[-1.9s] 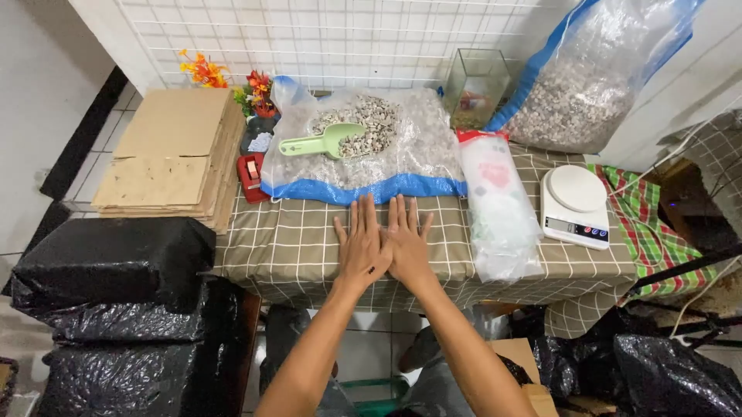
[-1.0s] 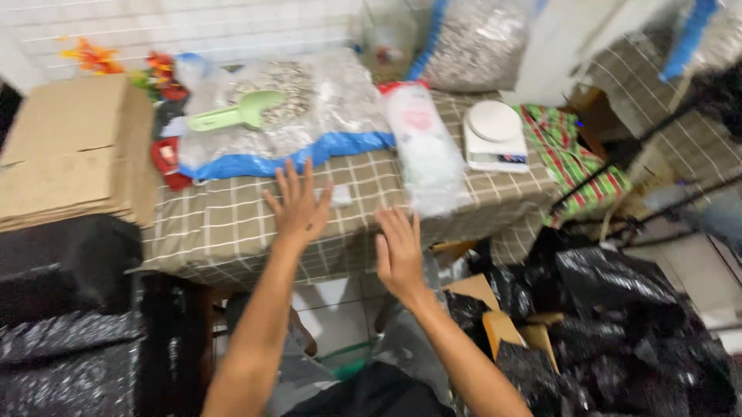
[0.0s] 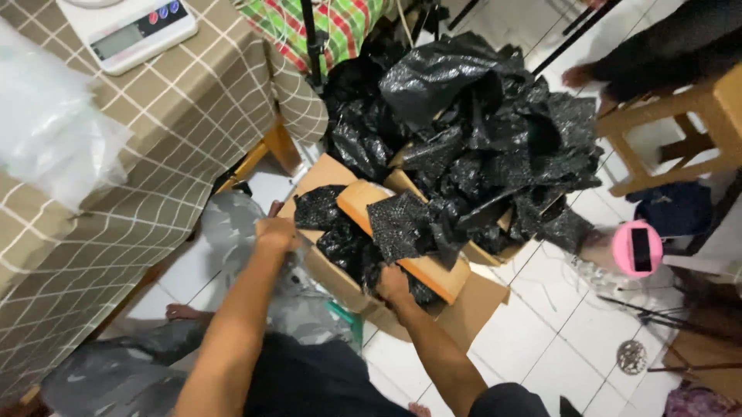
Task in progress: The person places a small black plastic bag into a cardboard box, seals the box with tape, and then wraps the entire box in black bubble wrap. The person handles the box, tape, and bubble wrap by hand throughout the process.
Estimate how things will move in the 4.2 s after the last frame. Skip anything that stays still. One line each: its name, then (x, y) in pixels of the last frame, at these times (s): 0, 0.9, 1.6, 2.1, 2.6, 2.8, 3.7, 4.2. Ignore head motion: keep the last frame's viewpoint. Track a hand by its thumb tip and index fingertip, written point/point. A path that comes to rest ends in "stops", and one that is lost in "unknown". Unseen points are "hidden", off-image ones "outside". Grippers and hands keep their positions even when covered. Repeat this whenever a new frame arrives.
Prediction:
large open cardboard box of black plastic: (383, 257) (380, 253) (379, 258) (391, 249) (390, 240) (386, 245) (387, 251) (388, 259)
black bubble wrap sheet: (415, 228) (417, 224) (482, 159) stops
left hand: (296, 236)/(286, 231) (288, 237)/(288, 232) (291, 240)/(286, 235) (303, 244)/(290, 227) (299, 239)/(291, 227) (305, 236)/(295, 225) (299, 236)/(295, 240) (310, 253)/(298, 240)
right hand: (380, 282)/(383, 268) (455, 231)/(450, 220) (466, 214)/(480, 196) (435, 246)/(439, 216) (416, 240)/(421, 214) (391, 241)/(388, 213) (396, 214)/(402, 216) (398, 219)/(406, 222)

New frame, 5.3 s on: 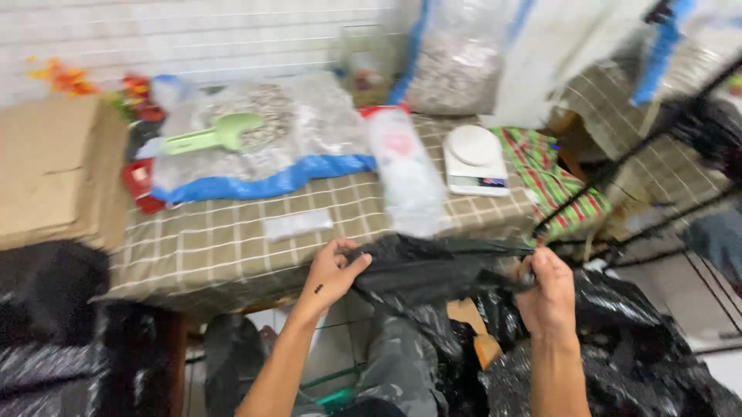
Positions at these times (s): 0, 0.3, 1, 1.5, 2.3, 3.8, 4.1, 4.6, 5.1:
small folded clear plastic packet: (298, 224) (308, 215) (327, 206) (386, 258) hidden hidden hidden hidden hidden
small black plastic bag: (435, 272) (398, 294) (370, 296) (396, 280) (342, 233) (277, 172) (273, 176) (292, 169) (319, 140)
left hand: (368, 257)/(357, 249) (299, 228)/(296, 207) (308, 227)/(312, 217) (375, 279)/(380, 261) (339, 228)/(332, 216) (213, 106)/(220, 93) (212, 135)/(149, 76) (274, 198)/(262, 193) (271, 170)/(274, 162)
right hand: (540, 255)/(534, 263) (436, 273)/(431, 237) (392, 290)/(383, 242) (415, 272)/(390, 226) (379, 283)/(359, 207) (357, 96)/(349, 90) (378, 117)/(389, 82) (313, 184)/(323, 187) (317, 153)/(342, 140)

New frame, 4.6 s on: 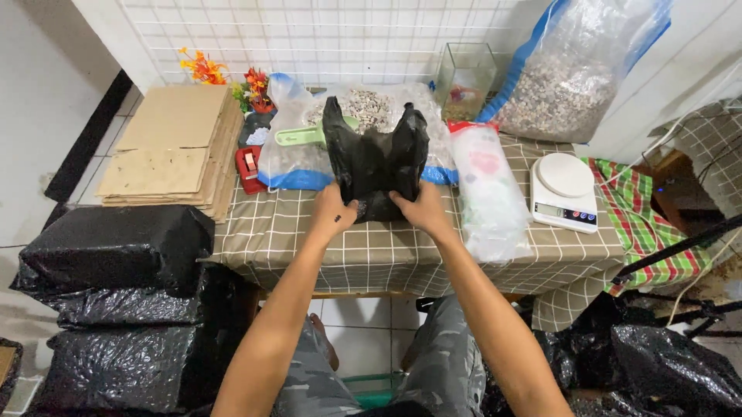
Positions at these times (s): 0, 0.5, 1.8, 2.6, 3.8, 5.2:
small black plastic bag: (377, 176) (414, 154) (393, 184) (373, 195) (378, 213) (386, 210)
left hand: (355, 200)/(344, 193) (367, 176)/(371, 169) (369, 195)/(359, 176) (377, 169)/(372, 153) (388, 192)/(386, 174) (373, 204)/(383, 197)
right hand: (393, 192)/(401, 196) (407, 165)/(429, 156) (417, 166)/(418, 173) (389, 171)/(375, 174) (388, 187)/(378, 185) (388, 214)/(388, 182)

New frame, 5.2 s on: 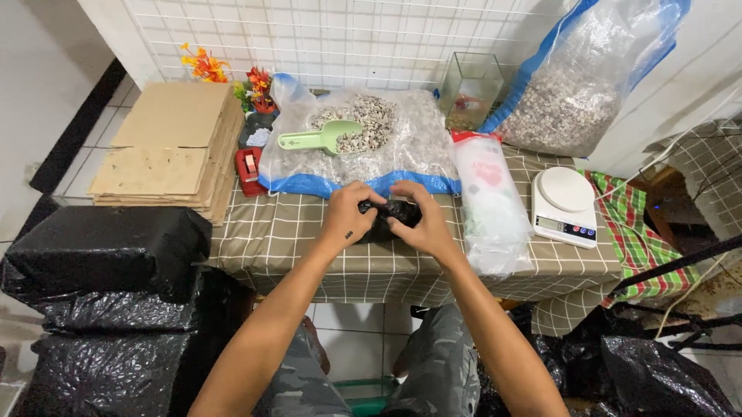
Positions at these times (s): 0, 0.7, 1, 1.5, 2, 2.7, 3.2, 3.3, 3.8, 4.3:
left hand: (374, 210)/(385, 203) (370, 212)/(379, 204) (362, 215)/(376, 206) (382, 225)/(386, 185) (387, 225)/(388, 194) (388, 231)/(389, 198) (374, 228)/(378, 205) (373, 229)/(380, 208) (351, 201)/(362, 175) (192, 149)/(180, 143)
right hand: (390, 221)/(390, 189) (393, 220)/(381, 206) (400, 214)/(384, 204) (392, 204)/(388, 200) (394, 219)/(393, 192) (393, 217)/(391, 197) (391, 218)/(389, 196) (388, 220)/(387, 194) (379, 218)/(378, 185) (369, 230)/(365, 202)

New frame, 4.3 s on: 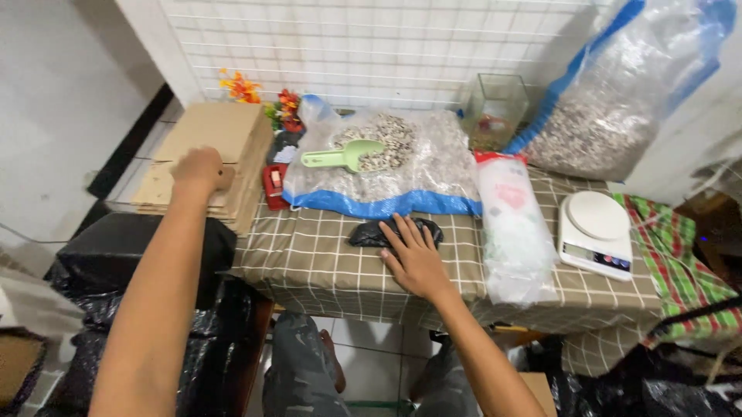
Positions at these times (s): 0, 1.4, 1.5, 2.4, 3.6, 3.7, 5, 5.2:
small folding cardboard box: (199, 156) (199, 142) (195, 122) (323, 255) (398, 299) (405, 309) (406, 326) (406, 331)
left hand: (219, 171)/(208, 166) (200, 150)/(186, 156) (172, 123)/(164, 130) (236, 148)/(242, 126) (347, 339)/(340, 258) (345, 362)/(354, 283) (350, 356)/(362, 319) (345, 369)/(371, 323)
right hand: (383, 253)/(380, 225) (376, 254)/(379, 225) (376, 255)/(379, 224) (352, 355)/(394, 241) (468, 351)/(475, 264) (467, 352)/(468, 282) (448, 381)/(452, 334) (449, 376)/(459, 337)

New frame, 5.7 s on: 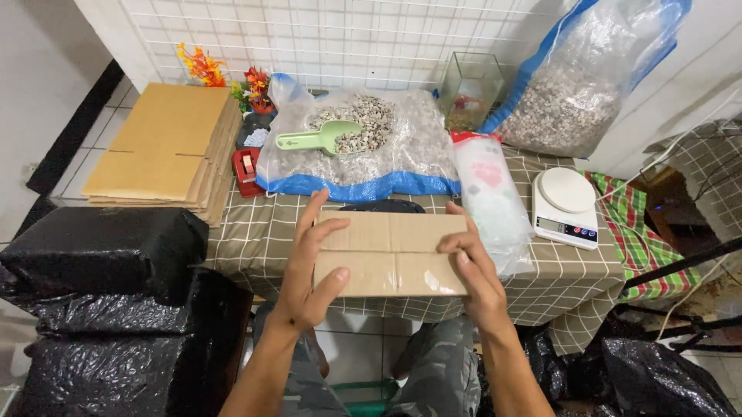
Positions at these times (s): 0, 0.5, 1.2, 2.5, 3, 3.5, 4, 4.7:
small folding cardboard box: (392, 255) (385, 238) (377, 240) (377, 240) (378, 238) (393, 236) (411, 252) (422, 269)
left hand: (345, 271)/(351, 225) (329, 226)/(346, 197) (323, 230)/(329, 194) (328, 234)/(333, 196) (327, 231)/(336, 196) (340, 273)/(343, 202) (391, 298)/(362, 235) (393, 323)/(377, 280)
right hand: (464, 256)/(442, 251) (440, 227)/(443, 196) (428, 230)/(428, 199) (399, 267)/(409, 226) (431, 237)/(441, 195) (460, 240)/(461, 198) (489, 262)/(484, 212) (480, 291)/(466, 265)

